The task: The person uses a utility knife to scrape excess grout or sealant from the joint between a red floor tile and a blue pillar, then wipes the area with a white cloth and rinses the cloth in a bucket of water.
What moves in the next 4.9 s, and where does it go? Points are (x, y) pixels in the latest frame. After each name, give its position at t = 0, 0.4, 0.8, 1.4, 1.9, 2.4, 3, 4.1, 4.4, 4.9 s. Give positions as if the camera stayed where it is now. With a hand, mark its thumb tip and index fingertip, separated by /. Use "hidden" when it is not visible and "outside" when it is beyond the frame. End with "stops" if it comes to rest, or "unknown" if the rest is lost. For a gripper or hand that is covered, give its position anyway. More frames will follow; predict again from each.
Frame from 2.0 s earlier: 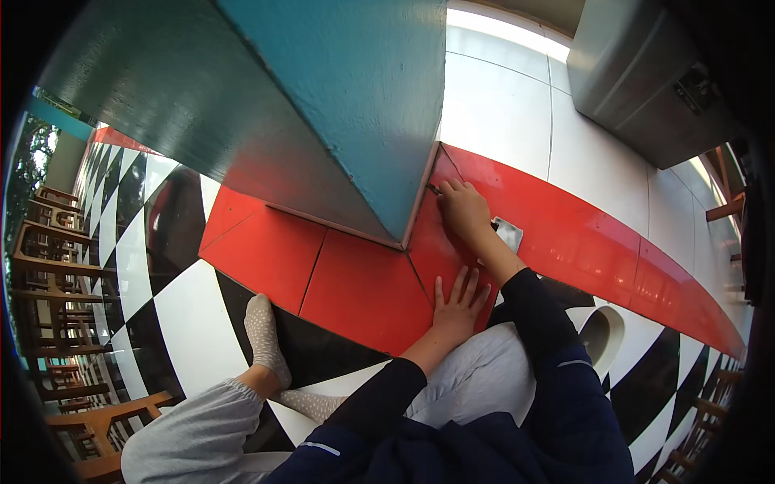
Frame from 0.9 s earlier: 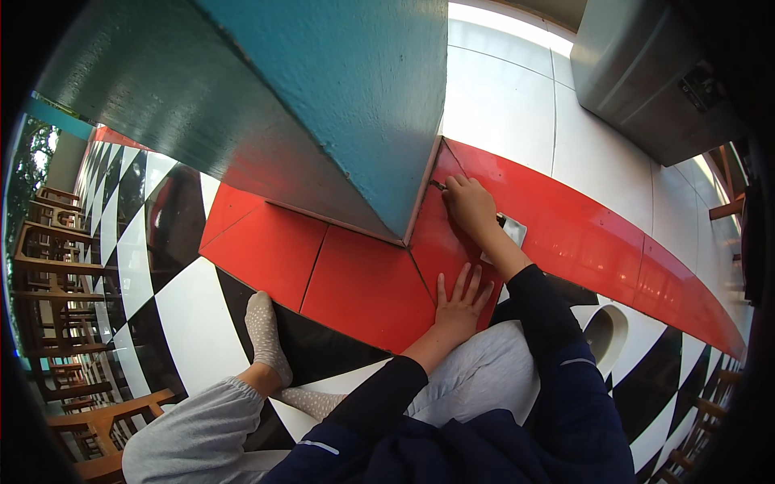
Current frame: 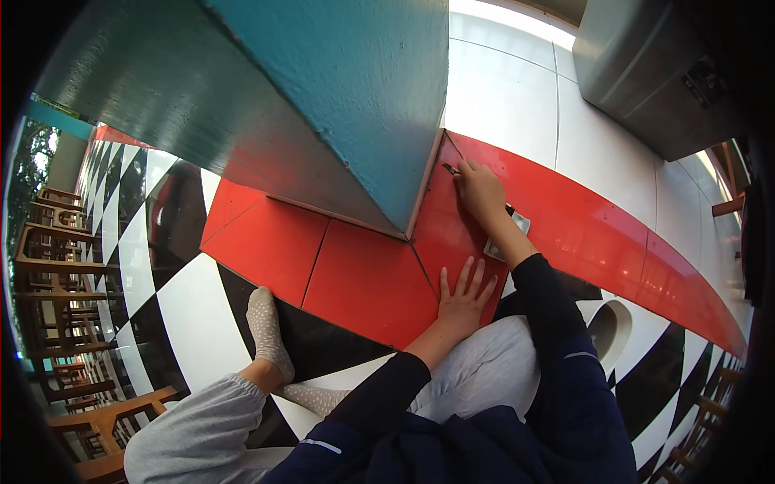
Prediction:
black utility knife: (455, 172) (440, 195) (449, 184) (436, 193) (444, 191) (454, 182) (495, 229) (529, 243) (529, 245) (574, 263)
right hand: (450, 187)/(455, 182) (450, 196)/(452, 190) (449, 193)/(452, 190) (444, 196)/(447, 192) (445, 200)/(450, 196) (450, 195)/(452, 191) (497, 235)/(509, 238) (529, 249)/(538, 254) (530, 251)/(539, 257) (572, 265)/(580, 276)

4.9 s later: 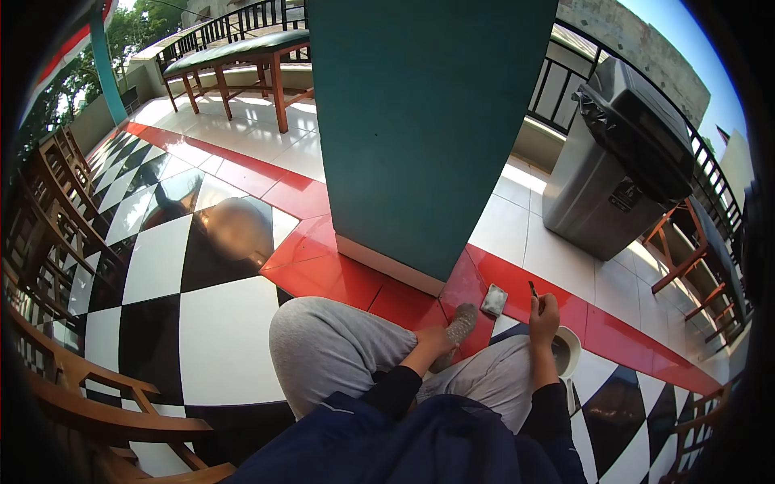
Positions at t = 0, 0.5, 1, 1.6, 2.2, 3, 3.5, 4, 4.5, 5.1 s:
black utility knife: (536, 298) (544, 293) (525, 297) (497, 296) (475, 262) (465, 264) (470, 258) (465, 265) stops
left hand: (459, 347)/(441, 339) (456, 361)/(446, 348) (452, 372)/(446, 367) (479, 334)/(481, 319) unknown
right hand: (536, 298)/(541, 305) (540, 293)/(549, 298) (523, 300)/(533, 302) (495, 296)/(497, 292) (468, 261)/(466, 258) (463, 259)/(460, 256) stops

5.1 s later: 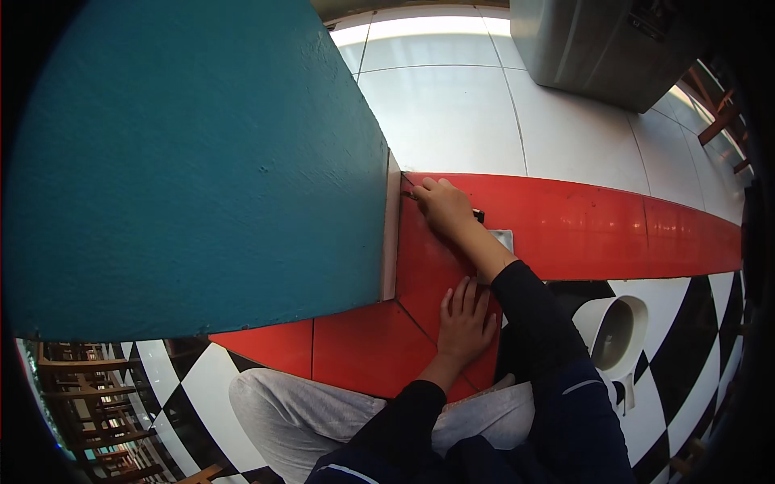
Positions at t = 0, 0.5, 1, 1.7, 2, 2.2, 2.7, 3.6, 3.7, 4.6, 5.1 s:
right hand: (424, 196)/(417, 187) (425, 195)/(420, 187) (424, 189)/(416, 179) (422, 192)/(418, 185) (421, 192)/(416, 184) (424, 187)/(418, 179) (423, 183)/(417, 178) (424, 183)/(416, 180) (426, 182)/(417, 178) (424, 179)/(414, 175) (422, 186)/(414, 176)

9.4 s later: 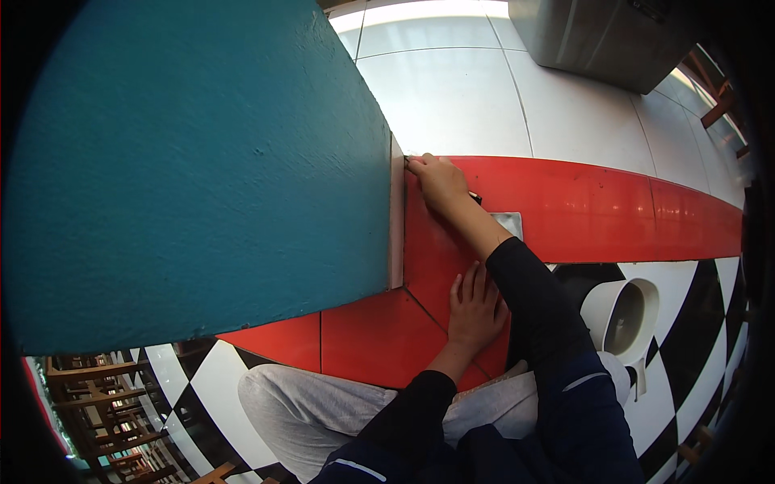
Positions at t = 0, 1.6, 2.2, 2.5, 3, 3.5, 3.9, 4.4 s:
right hand: (423, 174)/(411, 164) (427, 177)/(416, 170) (429, 175)/(419, 170) (429, 177)/(419, 172) (430, 178)/(419, 173) (429, 184)/(417, 179) (430, 183)/(418, 178) (428, 178)/(420, 171)

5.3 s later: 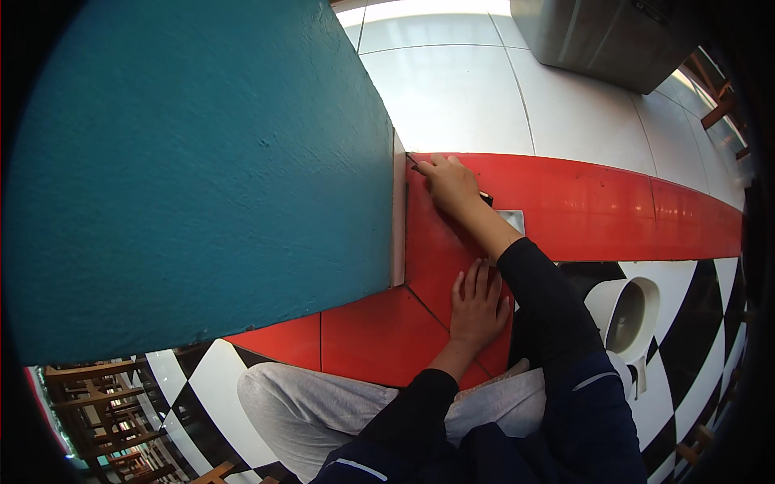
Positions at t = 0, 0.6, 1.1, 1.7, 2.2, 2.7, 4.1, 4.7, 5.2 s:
black utility knife: (441, 179) (439, 187) (441, 181) (439, 189) (445, 181) (443, 181) (441, 184) (436, 198) (444, 182)
right hand: (429, 181)/(417, 176) (430, 185)/(419, 178) (429, 183)/(418, 177) (429, 188)/(418, 182) (428, 189)/(420, 180) (430, 187)/(422, 177) (428, 187)/(421, 177) (425, 198)/(417, 190) (433, 186)/(422, 180)

